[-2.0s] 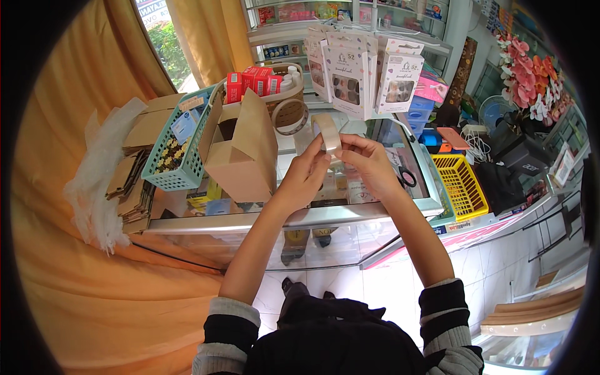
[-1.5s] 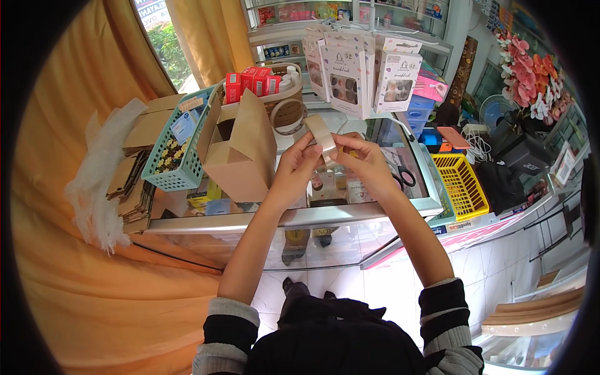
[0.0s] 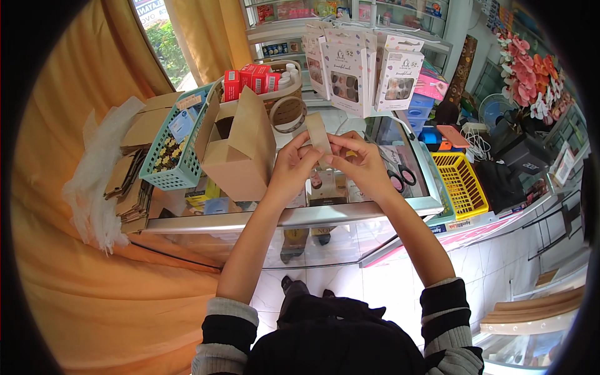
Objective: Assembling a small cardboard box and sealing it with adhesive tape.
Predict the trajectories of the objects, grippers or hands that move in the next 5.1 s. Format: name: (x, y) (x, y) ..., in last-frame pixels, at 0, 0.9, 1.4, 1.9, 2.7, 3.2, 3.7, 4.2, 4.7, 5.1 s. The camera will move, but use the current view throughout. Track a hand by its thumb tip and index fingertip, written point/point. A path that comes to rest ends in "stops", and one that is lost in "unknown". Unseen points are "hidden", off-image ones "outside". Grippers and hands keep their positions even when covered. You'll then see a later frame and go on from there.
left hand: (320, 147)/(324, 133) (321, 146)/(325, 128) (321, 146)/(324, 127) (316, 140)/(322, 127) (305, 134)/(316, 129) (306, 135)/(316, 129) (307, 134)/(316, 130) (308, 136)/(317, 130) stops

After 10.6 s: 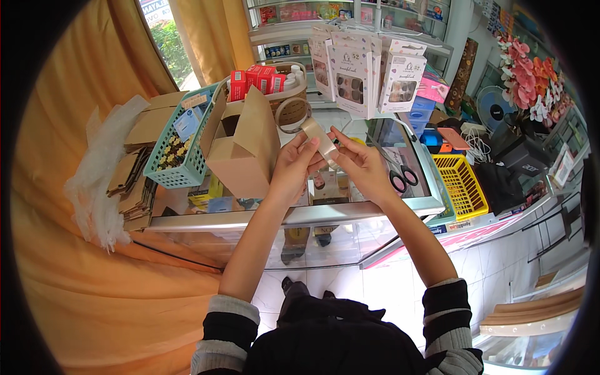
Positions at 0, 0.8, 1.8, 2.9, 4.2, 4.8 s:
clear adhesive tape roll: (321, 142) (327, 143) (333, 145) stops
left hand: (316, 137)/(322, 130) (308, 129)/(317, 138) (331, 142)/(329, 135) (329, 134)/(328, 129) (320, 132)/(319, 128) (323, 129)/(320, 126)
right hand: (334, 154)/(331, 126) (330, 163)/(329, 164) (332, 157)/(337, 165) (329, 153)/(335, 161) stops

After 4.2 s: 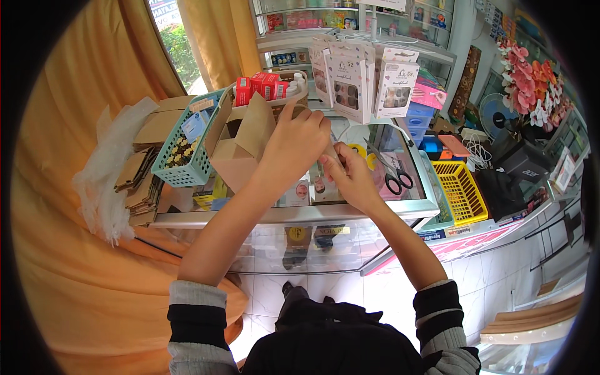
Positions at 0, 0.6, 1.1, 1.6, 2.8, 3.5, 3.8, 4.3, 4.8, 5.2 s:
clear adhesive tape roll: (329, 150) (329, 146) (330, 147) (332, 150) (336, 148) (341, 147) (343, 145) (343, 147) (351, 149) (348, 151)
left hand: (318, 136)/(316, 132) (320, 133)/(317, 130) (325, 140)/(324, 137) (321, 138)/(318, 135) (326, 140)/(329, 134) (333, 143)/(331, 135) (336, 144)/(334, 133) (336, 147)/(335, 139) (355, 165)/(349, 139) (355, 177)/(350, 143)
right hand: (323, 160)/(328, 165) (326, 155)/(330, 163) (326, 156)/(329, 163) (324, 159)/(331, 164) (332, 155)/(335, 163) (338, 153)/(338, 160) (339, 152)/(337, 158) (339, 154)/(336, 156) (353, 148)/(342, 150) (354, 150)/(346, 163)

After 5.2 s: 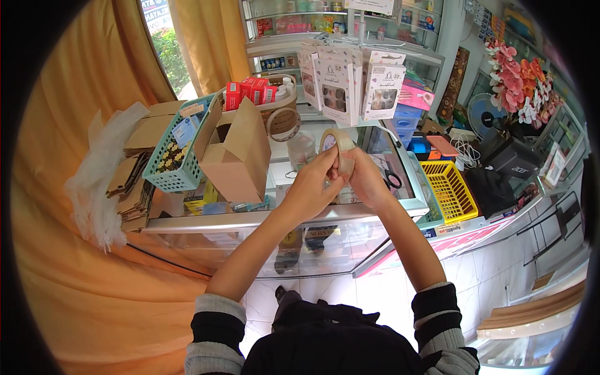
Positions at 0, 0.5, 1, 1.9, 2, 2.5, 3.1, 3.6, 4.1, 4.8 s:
left hand: (345, 178)/(339, 145) (344, 181)/(336, 147) (345, 183)/(335, 149) (345, 183)/(335, 151) (345, 183)/(335, 150) (332, 173)/(318, 137) (320, 157)/(321, 153) (318, 155)/(317, 149) (321, 153)/(319, 146) (323, 152)/(323, 146)
right hand: (344, 152)/(335, 164) (346, 154)/(334, 162) (350, 155)/(334, 163) (347, 158)/(333, 167) (348, 157)/(333, 166) (336, 156)/(323, 163) (330, 158)/(319, 160) (329, 144)/(314, 161) (334, 131)/(313, 151) (337, 127)/(319, 156)

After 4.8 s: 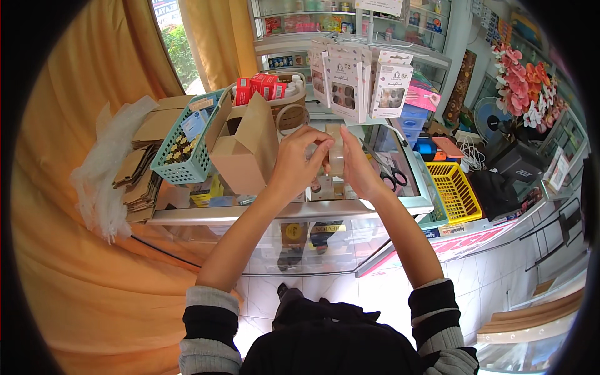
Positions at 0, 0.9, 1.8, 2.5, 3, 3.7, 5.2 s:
left hand: (331, 148)/(331, 142) (330, 145)/(330, 139) (327, 147)/(325, 145) (325, 141)/(318, 116) (339, 160)/(336, 141) (343, 164)/(340, 145) (343, 154)/(335, 151)
right hand: (345, 124)/(327, 152) (342, 125)/(321, 149) (343, 124)/(325, 136) (353, 120)/(321, 142) (338, 144)/(330, 149) (336, 142)/(335, 137) (340, 130)/(340, 130)

